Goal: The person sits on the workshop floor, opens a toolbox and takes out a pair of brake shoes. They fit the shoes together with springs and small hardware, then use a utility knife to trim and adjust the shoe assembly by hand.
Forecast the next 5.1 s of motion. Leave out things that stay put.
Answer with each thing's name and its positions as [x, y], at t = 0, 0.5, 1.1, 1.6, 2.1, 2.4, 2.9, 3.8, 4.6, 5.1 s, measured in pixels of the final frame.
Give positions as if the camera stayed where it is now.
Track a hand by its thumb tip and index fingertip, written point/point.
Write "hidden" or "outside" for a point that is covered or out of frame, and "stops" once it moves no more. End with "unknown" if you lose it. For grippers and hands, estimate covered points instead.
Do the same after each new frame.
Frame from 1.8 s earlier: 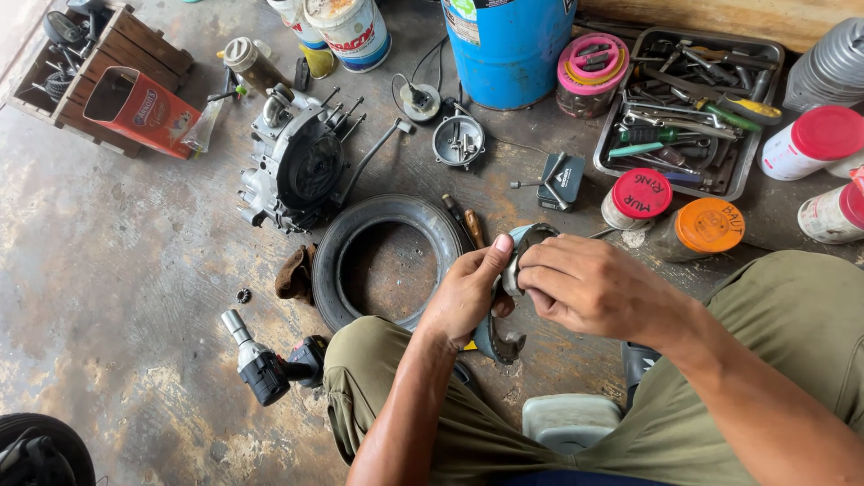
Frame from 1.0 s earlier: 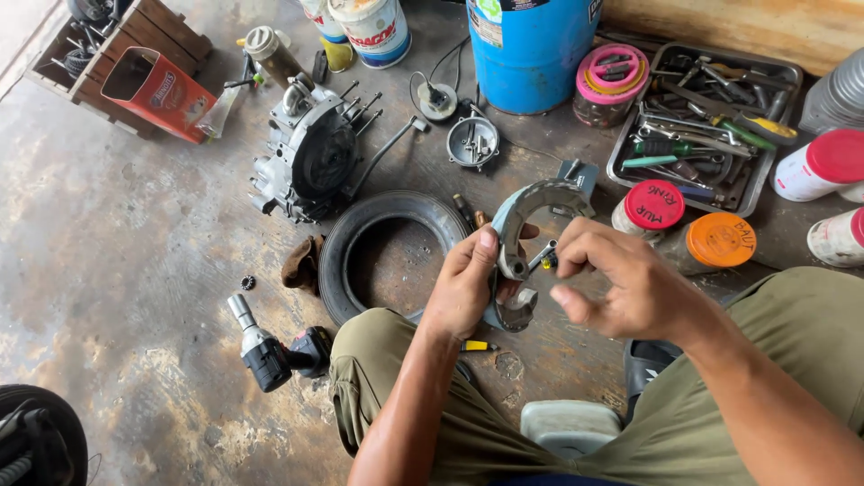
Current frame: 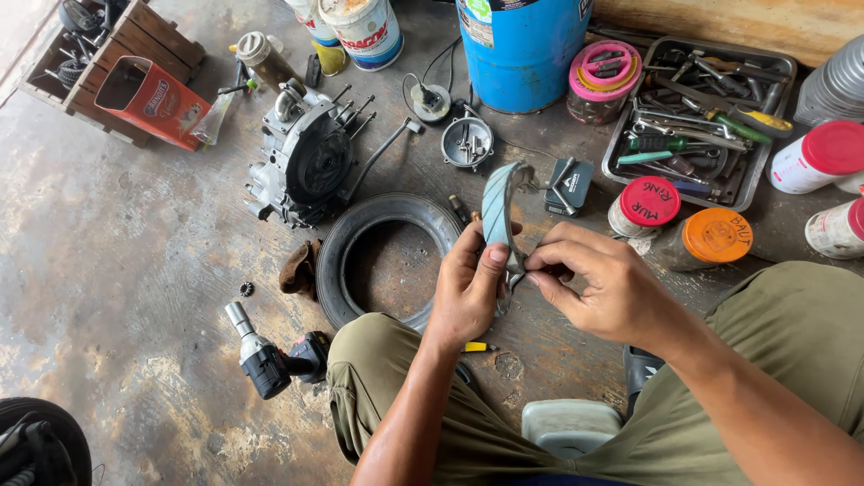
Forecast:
curved brake shoe with blue lining: [498, 205] [499, 200] [516, 211] [512, 208] [519, 226] [522, 231] [498, 203] [502, 206] [506, 210] [490, 205]
curved brake shoe with blue lining: [501, 302] [508, 301] [513, 312] [513, 310] [513, 320] [514, 325] hidden hidden hidden hidden
left hand: [499, 243]/[516, 231] [493, 240]/[518, 232] [494, 263]/[529, 247] [485, 259]/[520, 243] [503, 254]/[529, 252] [506, 246]/[531, 260] [521, 260]/[522, 231] [530, 270]/[521, 236] [530, 269]/[523, 239] [504, 255]/[507, 238]
right hand: [535, 274]/[533, 272] [537, 275]/[541, 269] [538, 288]/[527, 278] [543, 274]/[540, 268] [546, 279]/[537, 281] [538, 278]/[536, 286] [546, 272]/[553, 268] [541, 273]/[553, 273] [540, 278]/[547, 277] [528, 283]/[536, 269]

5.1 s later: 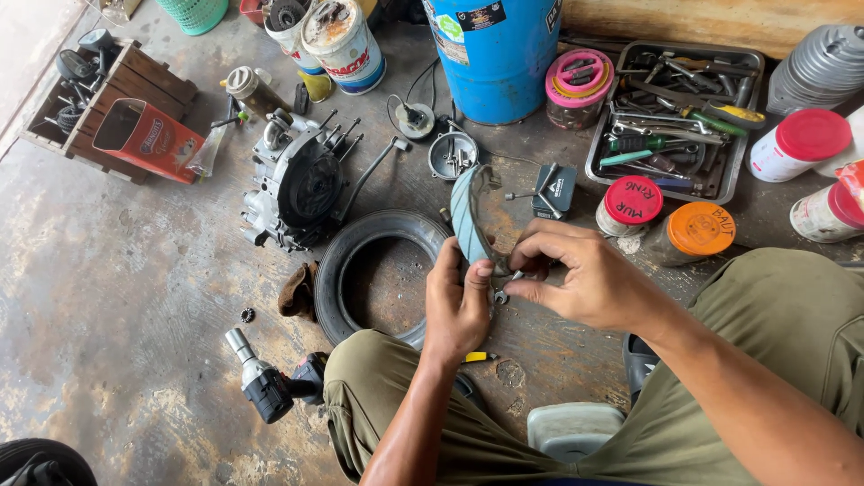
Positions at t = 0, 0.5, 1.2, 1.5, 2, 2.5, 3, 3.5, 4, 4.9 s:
curved brake shoe with blue lining: [467, 216] [483, 222] [484, 219] [481, 218] [471, 216] [459, 209] [400, 224] [414, 227] [488, 223] [510, 241]
curved brake shoe with blue lining: hidden hidden hidden hidden hidden hidden [419, 292] [413, 301] [506, 296] [469, 304]
yellow utility knife: [475, 356] [475, 356] [475, 356] [475, 356] [475, 356] [475, 356] [464, 359] [488, 337] [547, 234] [535, 248]
left hand: [483, 263]/[487, 246] [497, 264]/[502, 248] [499, 270]/[499, 251] [490, 270]/[493, 252] [477, 274]/[492, 250] [488, 266]/[479, 237] [415, 250]/[430, 245] [416, 251]/[438, 244] [506, 228]/[510, 238] [465, 264]/[452, 260]
right hand: [507, 288]/[515, 274] [512, 285]/[522, 279] [512, 286]/[524, 284] [508, 283]/[518, 285] [517, 280]/[519, 275] [512, 267]/[509, 258] [467, 368]/[471, 347] [507, 330]/[512, 325] [522, 253]/[517, 253] [524, 266]/[528, 260]

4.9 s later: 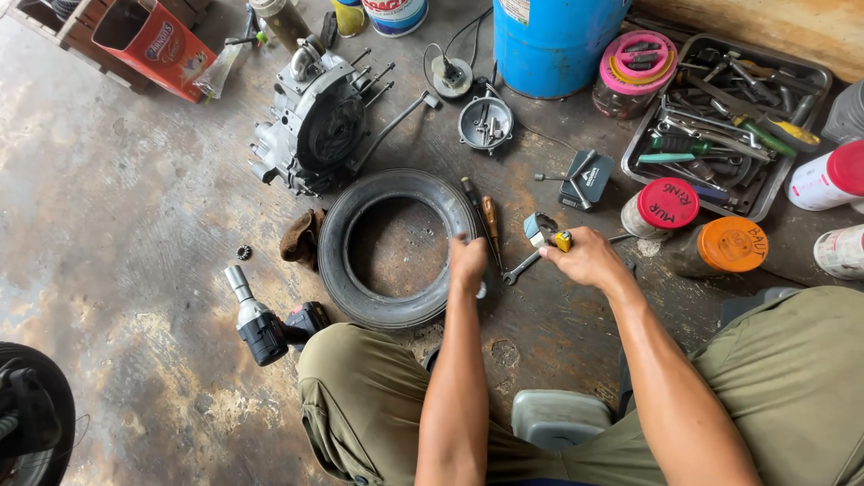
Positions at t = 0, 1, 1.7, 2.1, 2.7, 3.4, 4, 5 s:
curved brake shoe with blue lining: [536, 228] [519, 216] [524, 217] [526, 214] [533, 207] [565, 208] [509, 246] [497, 257]
curved brake shoe with blue lining: [479, 286] [469, 259] [470, 260] [475, 262] [472, 261] [444, 287] stops
yellow utility knife: [560, 240] [557, 242] [562, 245] [560, 242] [570, 246] [661, 324] [769, 368] [679, 399]
left hand: [481, 243]/[466, 235] [436, 237]/[434, 248] [443, 234]/[437, 245] [463, 237]/[443, 242] [462, 234]/[430, 241] [456, 168]/[512, 169] [545, 296]/[538, 250] [470, 268]/[526, 281]
right hand: [546, 257]/[551, 252] [543, 253]/[544, 240] [549, 255]/[549, 242] [546, 252]/[546, 236] [553, 253]/[551, 239] [617, 281]/[611, 252] [674, 353]/[680, 317] [586, 349]/[590, 330]

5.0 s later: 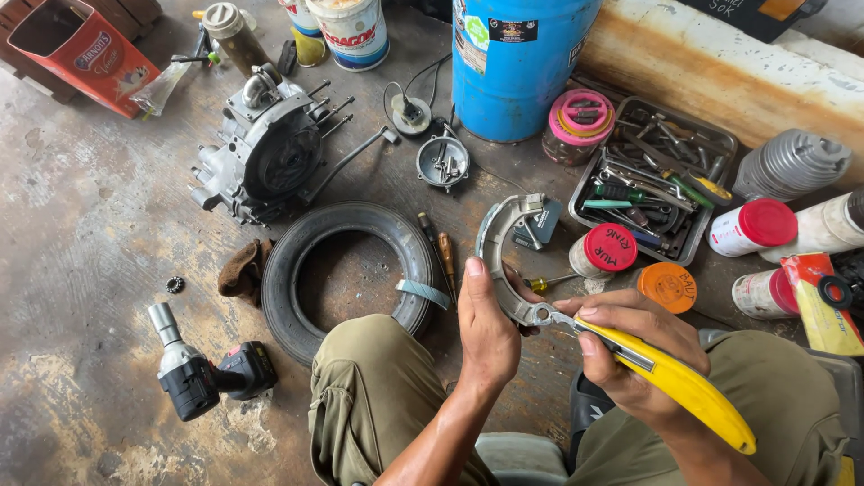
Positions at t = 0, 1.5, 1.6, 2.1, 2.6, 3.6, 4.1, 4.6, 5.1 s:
curved brake shoe with blue lining: [490, 257] [488, 260] [488, 258] [483, 256] [476, 259] stops
yellow utility knife: [664, 375] [648, 403] [659, 397] [648, 410] [644, 416] [634, 419] [629, 426] [622, 423] [632, 408]
left hand: [466, 266]/[514, 281] [471, 270]/[508, 280] [469, 272]/[508, 281] [464, 275]/[507, 282] [459, 284]/[502, 281] [460, 287]/[504, 277] [460, 284]/[501, 274] [459, 289]/[497, 276] [461, 281]/[498, 276]
right hand: [579, 338]/[585, 317] [564, 350]/[572, 333] [573, 343]/[582, 334] [571, 348]/[577, 335] [567, 349]/[579, 336] [567, 345]/[588, 341] [565, 347]/[579, 344] [559, 343]/[575, 341] [561, 343]/[584, 337]

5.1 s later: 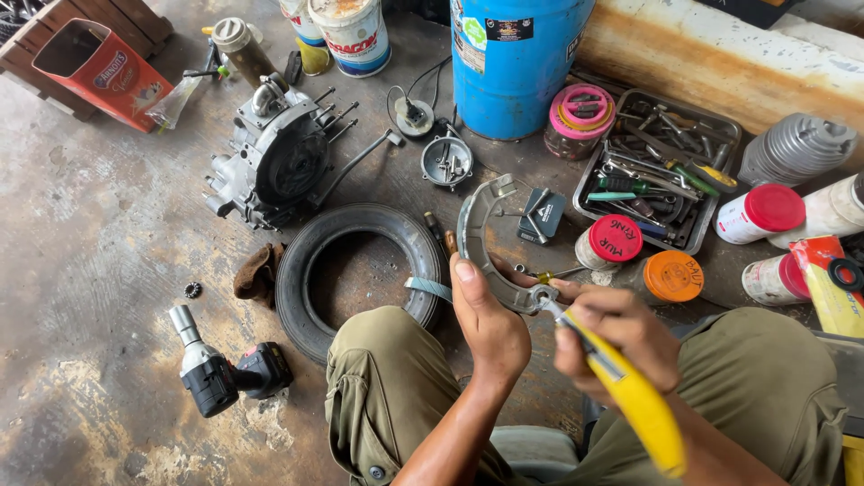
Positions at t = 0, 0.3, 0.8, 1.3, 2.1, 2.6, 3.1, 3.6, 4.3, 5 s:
curved brake shoe with blue lining: [473, 243] [501, 238] [525, 248] [535, 261] [542, 277] [543, 276] [540, 271] [529, 253] [524, 253] [514, 242]
yellow utility knife: [628, 385] [669, 339] [622, 342] [615, 333] [604, 336] [592, 350] [599, 343] [628, 330] [591, 353] [627, 322]
left hand: [460, 269]/[497, 264] [480, 246]/[518, 265] [509, 239]/[523, 277] [517, 239]/[533, 279] [537, 245]/[547, 276] [535, 247]/[543, 271] [531, 246]/[542, 272] [509, 241]/[535, 253] [502, 233]/[526, 268] [487, 238]/[518, 262]
right hand: [558, 326]/[579, 318] [612, 297]/[625, 282] [557, 344]/[578, 309] [553, 331]/[568, 297] [549, 333]/[551, 307] [550, 325]/[544, 321] [555, 325]/[569, 311] [572, 307]/[595, 291] [556, 321]/[561, 322] [577, 292]/[605, 277]

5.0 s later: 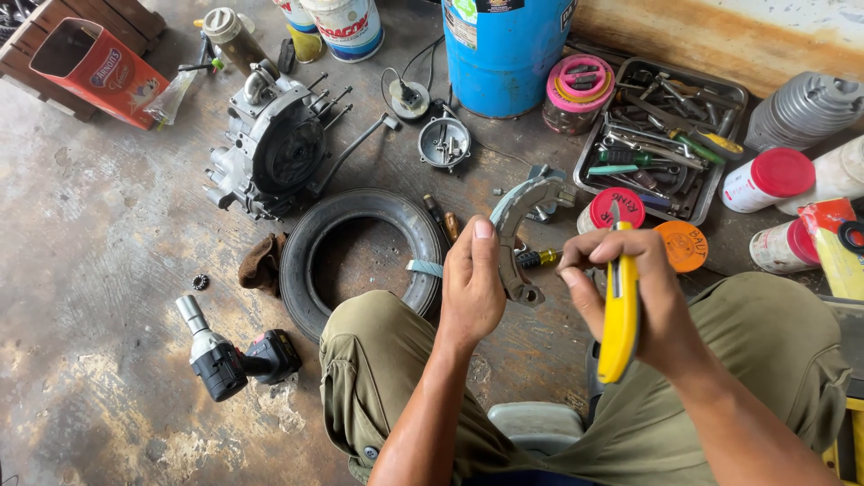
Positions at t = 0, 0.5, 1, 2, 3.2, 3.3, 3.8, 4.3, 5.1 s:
curved brake shoe with blue lining: [505, 227] [464, 219] [463, 226] stops
yellow utility knife: [620, 304] [668, 329] [646, 334] [631, 347] [627, 351] [634, 349] [635, 349] [636, 357] [617, 360]
left hand: [476, 224]/[510, 247] [450, 247]/[486, 239] [448, 254]/[483, 244] stops
right hand: [569, 275]/[595, 259] [600, 297]/[588, 253] [557, 299]/[572, 276] [549, 292]/[565, 282] [543, 299]/[561, 288] [550, 296]/[564, 287] [548, 300]/[563, 289] [550, 303]/[568, 290] [540, 294]/[558, 290]

